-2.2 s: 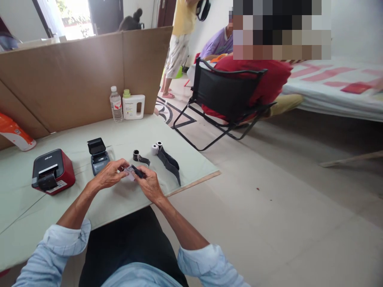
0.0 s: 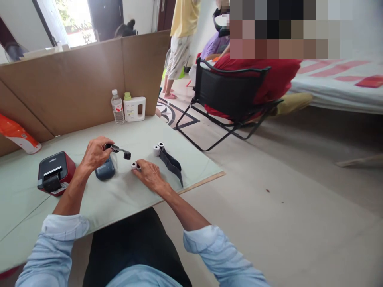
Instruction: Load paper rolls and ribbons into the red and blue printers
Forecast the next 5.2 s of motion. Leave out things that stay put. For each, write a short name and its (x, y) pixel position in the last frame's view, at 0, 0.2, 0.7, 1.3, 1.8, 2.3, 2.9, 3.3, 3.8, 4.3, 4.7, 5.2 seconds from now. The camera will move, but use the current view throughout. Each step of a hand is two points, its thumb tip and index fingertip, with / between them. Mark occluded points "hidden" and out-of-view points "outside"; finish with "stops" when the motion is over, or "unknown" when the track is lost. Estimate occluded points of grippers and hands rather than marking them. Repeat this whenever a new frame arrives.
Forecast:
small blue printer: (105, 167) (105, 167) (105, 167) (105, 167) (105, 167) (105, 167) (100, 166) (101, 169) (103, 168) (104, 166) (106, 153) (130, 145)
small black ribbon roll: (125, 154) (119, 157) (108, 156) (103, 161) (103, 164) (100, 163) (104, 167) hidden hidden hidden hidden hidden
left hand: (111, 149)/(115, 145) (106, 154)/(109, 150) (102, 160)/(105, 155) (99, 164)/(102, 161) (97, 166)/(103, 163) (95, 165)/(101, 161) (94, 159)/(95, 148) (102, 181)/(99, 162) (106, 181)/(100, 163) (106, 180)/(103, 156) (109, 166)/(102, 143) (128, 158)/(125, 135)
right hand: (135, 169)/(135, 168) (136, 167)/(137, 162) (115, 157)/(108, 156) (108, 160)/(101, 161) (108, 163)/(102, 162) (104, 164)/(103, 167) (109, 174)/(103, 173) (106, 178)/(103, 164) (108, 180)/(107, 160) (104, 176)/(106, 158) (102, 183)/(107, 183) (104, 181)/(108, 182)

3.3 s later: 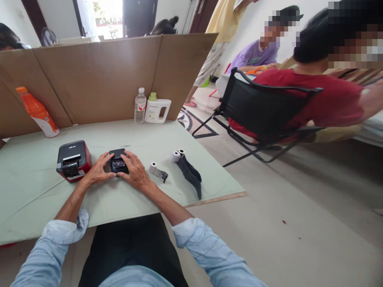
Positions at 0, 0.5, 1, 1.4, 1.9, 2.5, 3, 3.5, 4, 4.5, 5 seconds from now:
small blue printer: (119, 162) (120, 162) (120, 160) (122, 147) (148, 144) stops
red and black printer: (74, 161) (74, 161) (74, 161) (74, 161) (74, 161) (74, 161) (74, 161) (74, 158) (104, 157) (119, 162) (119, 162)
black ribbon roll with long tail: (71, 169) (71, 169) (71, 169) (71, 169) (71, 169) (71, 169) (71, 169) (71, 167) (103, 167) (119, 171) (119, 170)
left hand: (115, 174)/(114, 155) (118, 175)/(115, 156) (119, 174)/(119, 149) (123, 160)/(120, 136) (144, 156)/(144, 132) (69, 177)/(62, 161) (73, 183)/(58, 163) (75, 174)/(68, 161) (107, 174)/(98, 159) (111, 178)/(106, 157) (109, 175)/(111, 164)
right hand: (119, 172)/(119, 157) (120, 174)/(122, 154) (118, 169)/(123, 152) (114, 175)/(119, 177) (117, 174)/(120, 176) (143, 168)/(145, 166) (153, 170)/(151, 165) (81, 176)/(85, 156) (110, 175)/(113, 155) (123, 178)/(130, 156) (124, 174)/(128, 156)

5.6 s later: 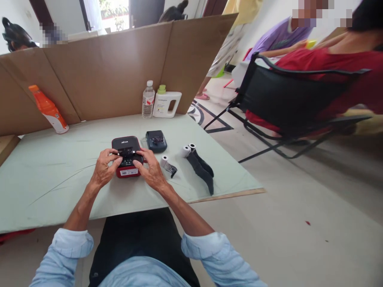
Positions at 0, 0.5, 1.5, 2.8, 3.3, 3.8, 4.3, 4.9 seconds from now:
red and black printer: (127, 157) (127, 157) (126, 157) (121, 139) stops
black ribbon roll with long tail: (127, 155) (127, 161) (127, 161) (124, 141) (197, 138) (201, 148) (193, 155) (190, 153)
large white paper roll with dark tail: (186, 151) (186, 151) (186, 151) (186, 151) hidden hidden hidden (177, 152)
left hand: (120, 159)/(122, 160) (119, 171)/(119, 154) (118, 170)/(116, 163) (125, 151)/(126, 149) (183, 136)/(189, 137) (193, 141)/(200, 142) (179, 149)/(193, 148) (172, 149)/(181, 146)
right hand: (135, 161)/(135, 153) (131, 171)/(140, 149) (130, 172)/(138, 151) (126, 134)/(126, 137) (227, 149)/(224, 149) (218, 165)/(215, 172) (209, 170)/(204, 175) (208, 179)/(202, 173)

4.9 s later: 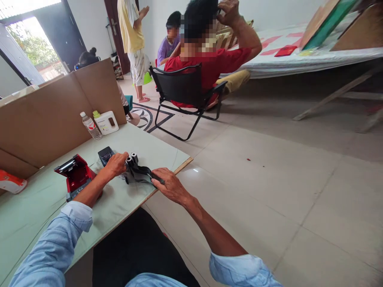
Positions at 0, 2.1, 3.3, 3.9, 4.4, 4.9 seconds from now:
black ribbon roll with long tail: (132, 164) (121, 180) stops
large white paper roll with dark tail: (126, 166) (72, 212) (65, 242) (53, 243) (54, 245) (73, 214)
left hand: (122, 165)/(128, 159) (64, 222)/(65, 206) (66, 256)/(41, 228) (60, 254)/(26, 229) (38, 262)/(34, 249) (67, 224)/(70, 210)
right hand: (152, 179)/(148, 175) (66, 217)/(68, 205) (60, 250)/(55, 241) (37, 251)/(36, 247) (46, 245)/(51, 237) unknown

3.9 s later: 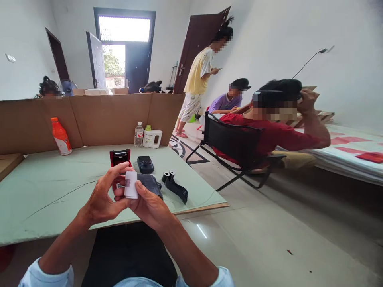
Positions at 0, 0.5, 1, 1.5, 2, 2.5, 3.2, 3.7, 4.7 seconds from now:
large white paper roll with dark tail: (131, 184) (122, 186) (123, 179) (130, 183) (136, 189) (136, 194) (134, 197) stops
left hand: (128, 195)/(129, 163) (123, 188)/(138, 176) (119, 184)/(130, 174) (130, 201)/(126, 170) (134, 205)/(129, 180) (135, 216)/(132, 189) (135, 220)/(134, 192) (136, 222)/(132, 193) (126, 212)/(138, 191)
right hand: (136, 179)/(119, 181) (128, 182)/(120, 182) unknown

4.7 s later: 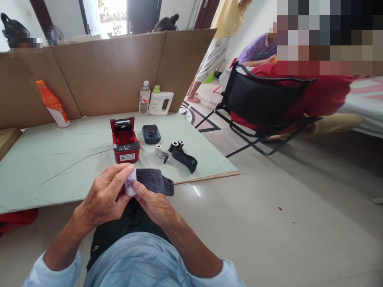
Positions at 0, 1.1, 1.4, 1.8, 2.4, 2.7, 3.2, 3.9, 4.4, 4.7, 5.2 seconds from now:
red and black printer: (125, 142) (125, 142) (125, 142) (125, 142) (125, 142) (125, 142) (126, 144) (126, 145) (126, 145) (101, 139) (90, 142)
large white paper roll with dark tail: (130, 182) (130, 177) (129, 180) (127, 134) (127, 135) (127, 142) (128, 143) (128, 143) (126, 140) (100, 136) (91, 138)
left hand: (127, 187)/(140, 166) (126, 184)/(137, 163) (126, 182)/(133, 176) (119, 142)/(124, 140) (121, 142)/(123, 142) (110, 130)/(111, 122) (116, 145)/(117, 135) (119, 157)/(118, 143) (122, 159)/(117, 141) (100, 153)/(92, 136) (89, 154)/(78, 137)
right hand: (133, 179)/(124, 176) (129, 178)/(125, 182) (127, 184)/(123, 185) (133, 136)/(132, 138) (129, 138)/(126, 141) (130, 151)/(121, 148) (127, 165)/(125, 151) (134, 156)/(133, 140) (132, 160)/(134, 142) (108, 154)/(110, 136) (99, 156)/(101, 140)

